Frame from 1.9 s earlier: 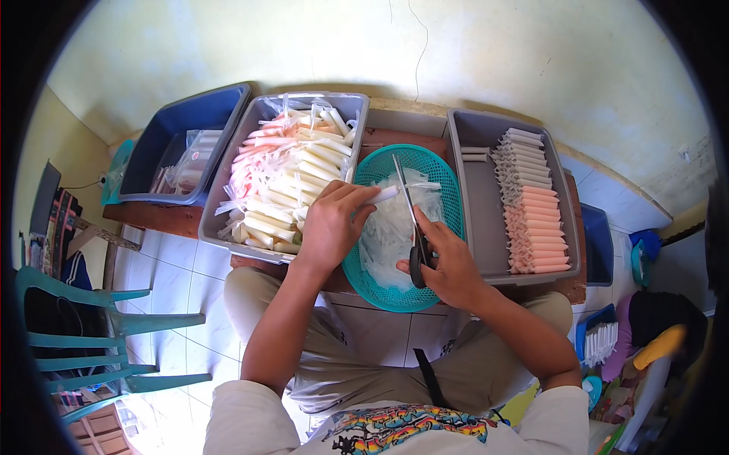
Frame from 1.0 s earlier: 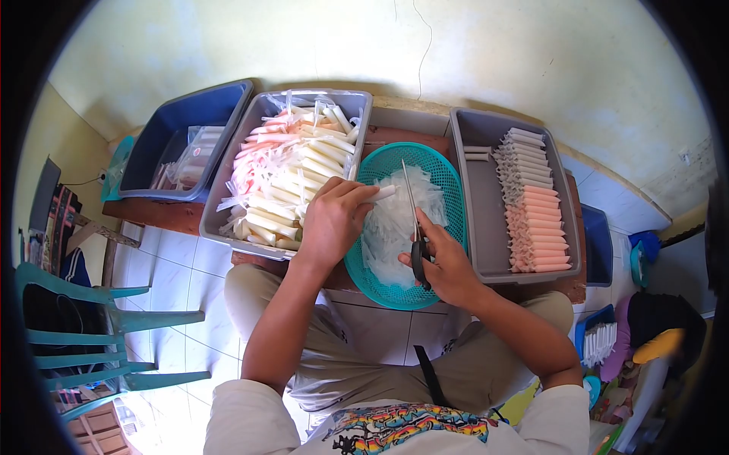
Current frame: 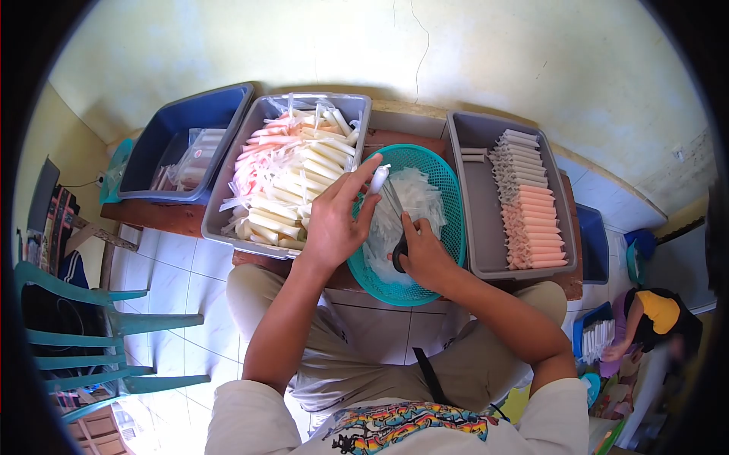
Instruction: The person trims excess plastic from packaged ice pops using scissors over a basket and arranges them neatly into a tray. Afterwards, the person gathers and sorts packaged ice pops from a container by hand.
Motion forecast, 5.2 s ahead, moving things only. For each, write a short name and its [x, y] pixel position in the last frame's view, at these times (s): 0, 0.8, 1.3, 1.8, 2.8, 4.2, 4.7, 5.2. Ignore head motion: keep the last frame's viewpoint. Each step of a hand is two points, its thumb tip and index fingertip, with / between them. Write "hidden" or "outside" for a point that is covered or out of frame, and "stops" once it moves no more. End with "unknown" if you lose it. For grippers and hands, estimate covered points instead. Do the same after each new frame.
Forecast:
black-handled scissors: [400, 227] [398, 229] [424, 255] stops
white ice pop: [375, 184] [381, 189] [406, 206] [455, 203] [526, 149] stops
left hand: [374, 198]/[378, 158] [384, 203]/[385, 169] [410, 214]/[396, 195] [449, 203]/[440, 187] [517, 147]/[512, 139] [507, 144]/[509, 138] [505, 149]/[510, 139] [507, 143]/[508, 136]
right hand: [395, 258]/[408, 214] [397, 264]/[405, 218] [424, 230]/[428, 212] [464, 219]/[469, 204] [535, 156]/[537, 150] [532, 148]/[531, 146] stops

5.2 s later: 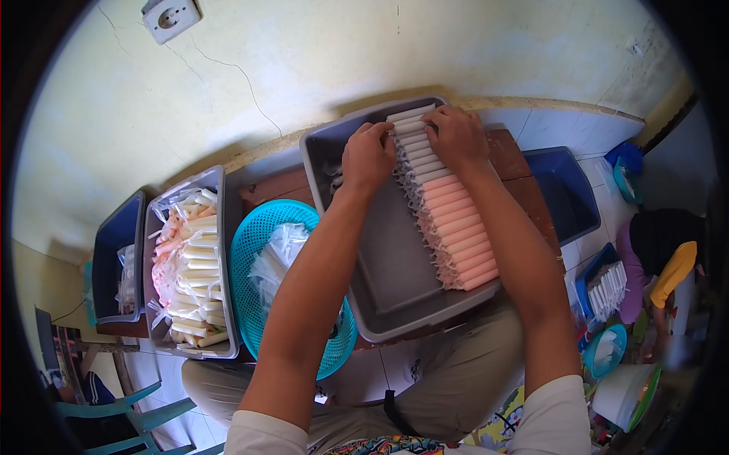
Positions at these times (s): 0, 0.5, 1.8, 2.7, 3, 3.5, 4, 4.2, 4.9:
white ice pop: [338, 181] hidden [364, 165] [365, 167] [360, 171] [290, 183] [242, 266] [245, 297] [239, 306]
left hand: [388, 136]/[389, 125] [372, 141]/[373, 135] [353, 180]/[352, 180] [354, 192]/[356, 184] [351, 178]/[351, 170] [310, 169]/[296, 155] [264, 262]/[256, 247] [266, 290]/[259, 276] [266, 300]/[257, 283]
right hand: [427, 126]/[426, 120] [416, 128]/[412, 116] [372, 171]/[371, 168] [374, 173]/[373, 172] [370, 168]/[365, 163] [327, 204]/[328, 187] [276, 271]/[275, 248] [269, 281]/[269, 260] [260, 264]/[268, 266]

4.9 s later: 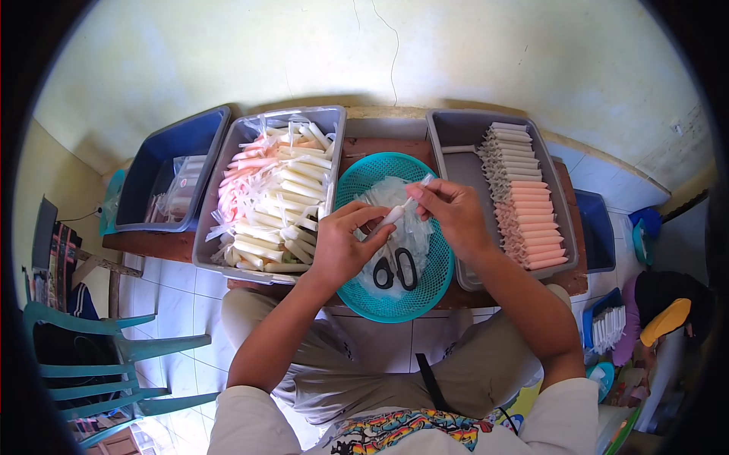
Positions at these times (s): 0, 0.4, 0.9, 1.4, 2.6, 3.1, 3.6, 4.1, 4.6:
black-handled scissors: [392, 255] [392, 255] [392, 255] [392, 255] [409, 234] [401, 237] [401, 236] [401, 238] [400, 245]
white ice pop: [388, 218] [387, 215] [382, 214] [369, 204] [329, 187] [347, 201] [348, 208] stops
left hand: [390, 229]/[389, 210] [388, 227]/[389, 207] [380, 227]/[383, 203] [369, 216]/[368, 193] [329, 198]/[328, 179] [349, 213]/[351, 191] [353, 219]/[355, 198] stops
right hand: [411, 191]/[407, 197] [418, 184]/[412, 187] [415, 184]/[408, 187] [392, 255]/[398, 230] [401, 276]/[407, 217] [387, 278]/[399, 213] [385, 272]/[400, 212] [385, 273]/[401, 219] [386, 272]/[397, 225]

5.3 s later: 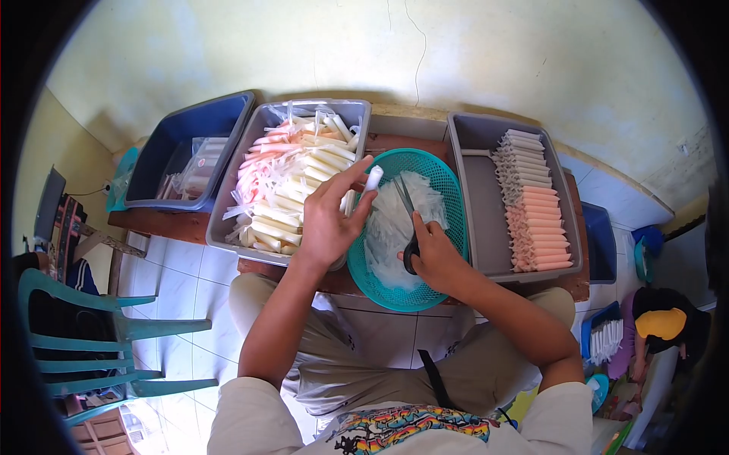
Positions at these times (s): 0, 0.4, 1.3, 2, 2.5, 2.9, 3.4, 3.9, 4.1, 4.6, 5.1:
black-handled scissors: [412, 227] [407, 229] [428, 259] stops
white ice pop: [371, 183] [363, 177] [399, 189] [516, 186] [531, 153] [528, 149] stops
left hand: [371, 196]/[371, 160] [364, 193]/[361, 150] [405, 205]/[401, 173] [503, 183]/[499, 173] [518, 152]/[518, 144] [513, 147]/[516, 140] [507, 153]/[514, 143] [511, 155]/[514, 131] [511, 158]/[510, 133] [510, 170]/[512, 140] [508, 163]/[509, 133]
right hand: [402, 256]/[418, 214] [409, 259]/[414, 217] [427, 231]/[432, 202] [525, 197]/[529, 187] [544, 161]/[544, 155] [540, 155]/[539, 154] [538, 154]/[540, 149] stops

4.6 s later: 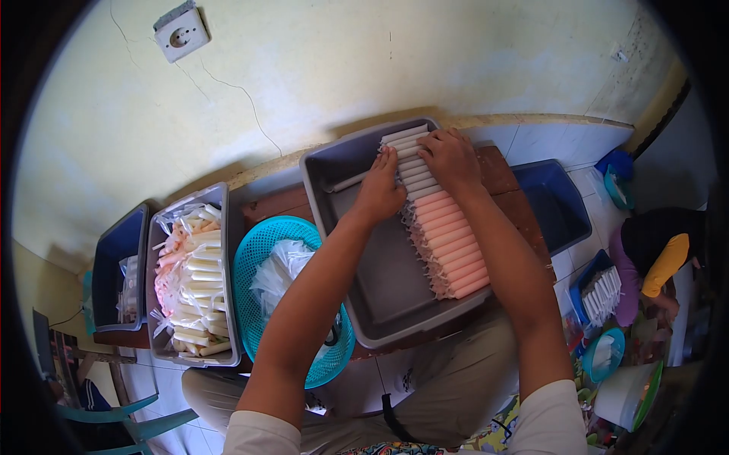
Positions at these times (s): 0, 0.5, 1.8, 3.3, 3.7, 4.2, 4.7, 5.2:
white ice pop: [347, 182] [347, 182] [362, 177] [360, 184] [339, 174] [259, 235] [249, 295] [248, 300]
left hand: [397, 185]/[390, 147] [391, 178]/[381, 141] [351, 186]/[351, 183] [362, 181]/[355, 173] [352, 173]/[335, 161] [275, 230]/[266, 217] [266, 293]/[255, 275] [264, 306]/[255, 283]
right hand: [421, 151]/[421, 141] [421, 152]/[420, 140] [377, 171]/[364, 161] [377, 194]/[369, 179] [357, 192]/[359, 176] [285, 227]/[279, 216] [266, 269]/[266, 263] [267, 271]/[269, 271]

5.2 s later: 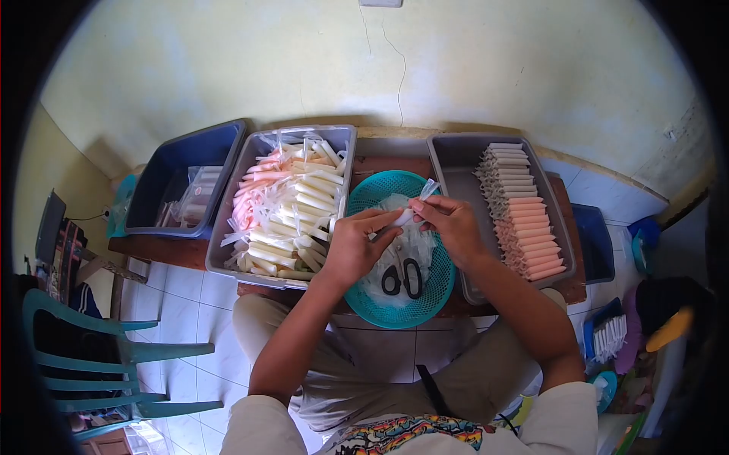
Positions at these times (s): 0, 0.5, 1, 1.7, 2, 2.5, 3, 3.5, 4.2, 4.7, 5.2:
black-handled scissors: [400, 265] [400, 265] [400, 265] [400, 265] [396, 262] [394, 260] [409, 242] stops
white ice pop: [399, 220] [398, 220] [388, 225] [369, 217] [369, 215] [368, 218] [353, 206] [354, 209] [360, 217] [357, 216] [357, 207]
left hand: [398, 233]/[403, 209] [395, 235]/[402, 210] [385, 240]/[393, 214] [367, 229]/[367, 207] [367, 227]/[364, 209] [368, 227]/[366, 208] [351, 217]/[348, 200] [351, 217]/[348, 200] [356, 225]/[359, 208] [354, 225]/[355, 208] [356, 218]/[356, 199]
right hand: [416, 203]/[409, 206] [428, 195]/[419, 196] [430, 193]/[421, 190] [404, 232]/[408, 202] [395, 279]/[404, 238] [393, 281]/[404, 239] [408, 281]/[406, 224] [393, 295]/[398, 225] [387, 286]/[399, 223] [389, 287]/[398, 230] [387, 279]/[401, 224]

